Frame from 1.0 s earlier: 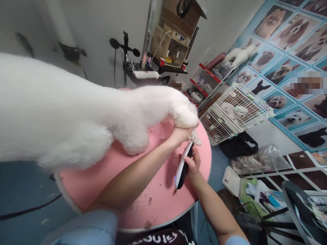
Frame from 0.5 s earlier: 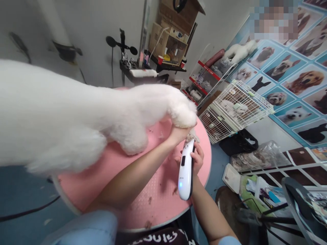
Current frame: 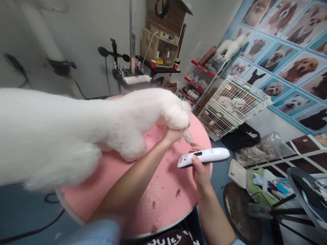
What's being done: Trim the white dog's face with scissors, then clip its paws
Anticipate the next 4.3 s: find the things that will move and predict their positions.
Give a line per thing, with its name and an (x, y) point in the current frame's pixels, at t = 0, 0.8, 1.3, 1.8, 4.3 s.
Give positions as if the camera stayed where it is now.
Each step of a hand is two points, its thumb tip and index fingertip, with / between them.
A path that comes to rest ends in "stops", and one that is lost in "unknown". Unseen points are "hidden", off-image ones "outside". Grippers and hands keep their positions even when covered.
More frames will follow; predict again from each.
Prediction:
white electric pet clipper: (203, 157) (217, 160) (215, 152) (218, 146) (215, 160)
fluffy white dog: (87, 133) (112, 124) (107, 125) (107, 125) (106, 122)
left hand: (192, 123)/(187, 120) (193, 131)/(191, 132) (192, 134)/(190, 133) (190, 136)/(188, 134) (196, 131)/(192, 132)
right hand: (192, 154)/(192, 148) (206, 153)/(213, 148) (201, 151)/(209, 142) (205, 150)/(211, 139) (207, 154)/(212, 149)

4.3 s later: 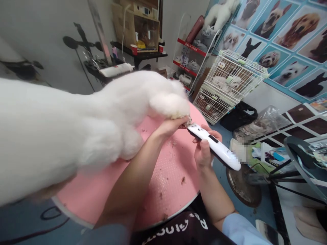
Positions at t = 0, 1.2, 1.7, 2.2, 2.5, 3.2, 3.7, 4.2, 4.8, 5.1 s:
white electric pet clipper: (214, 145) (205, 150) (211, 135) (213, 134) (202, 142) (199, 152) (200, 147) (209, 134) (204, 149) (199, 149)
fluffy white dog: (89, 126) (121, 114) (117, 115) (107, 119) (97, 120) (87, 126) (79, 122) (82, 127) (97, 131) (91, 133)
left hand: (191, 119)/(188, 120) (183, 114)/(183, 116) (183, 115)/(181, 119) (184, 113)/(185, 114) (187, 113)/(189, 114) (190, 112)/(190, 114) (190, 115)/(190, 114) (190, 119)/(191, 117) (189, 116)/(191, 113) (190, 116)/(192, 112)
right hand: (205, 141)/(210, 134) (193, 147)/(197, 142) (196, 139)/(193, 127) (195, 136)/(201, 123) (188, 141)/(198, 132) (189, 148)/(194, 144) (189, 145)/(194, 138) (193, 144)/(196, 129) (190, 142)/(204, 138) (186, 143)/(199, 137)

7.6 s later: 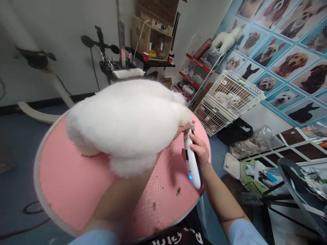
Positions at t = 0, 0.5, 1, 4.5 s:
right hand: (183, 149)/(189, 146) (191, 154)/(189, 153) (190, 156)/(187, 152) (183, 149)/(187, 145)

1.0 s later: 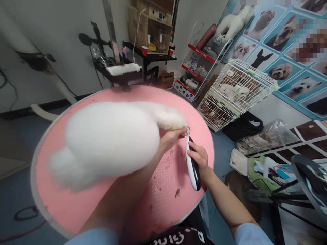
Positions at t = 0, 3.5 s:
white electric pet clipper: (193, 163) (190, 157)
right hand: (190, 155)/(186, 152) (183, 148)/(187, 144)

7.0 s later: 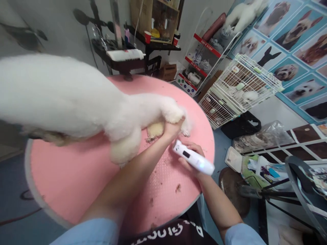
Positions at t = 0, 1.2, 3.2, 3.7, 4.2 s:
white electric pet clipper: (194, 158) (209, 143) (209, 140) (208, 135) (215, 136)
right hand: (182, 159)/(188, 149) (202, 137)/(208, 135) (206, 138)/(207, 134) (211, 134)/(206, 129) (207, 138)/(213, 131)

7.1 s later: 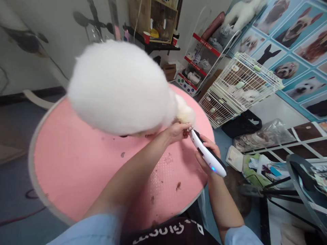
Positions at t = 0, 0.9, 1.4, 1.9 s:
white electric pet clipper: (207, 152) (196, 155) (208, 158) (208, 157)
fluffy white dog: (123, 92) (109, 89) hidden hidden
right hand: (194, 151)/(201, 145) (205, 145)/(198, 150) (194, 153)/(205, 149) (195, 152)/(204, 147)

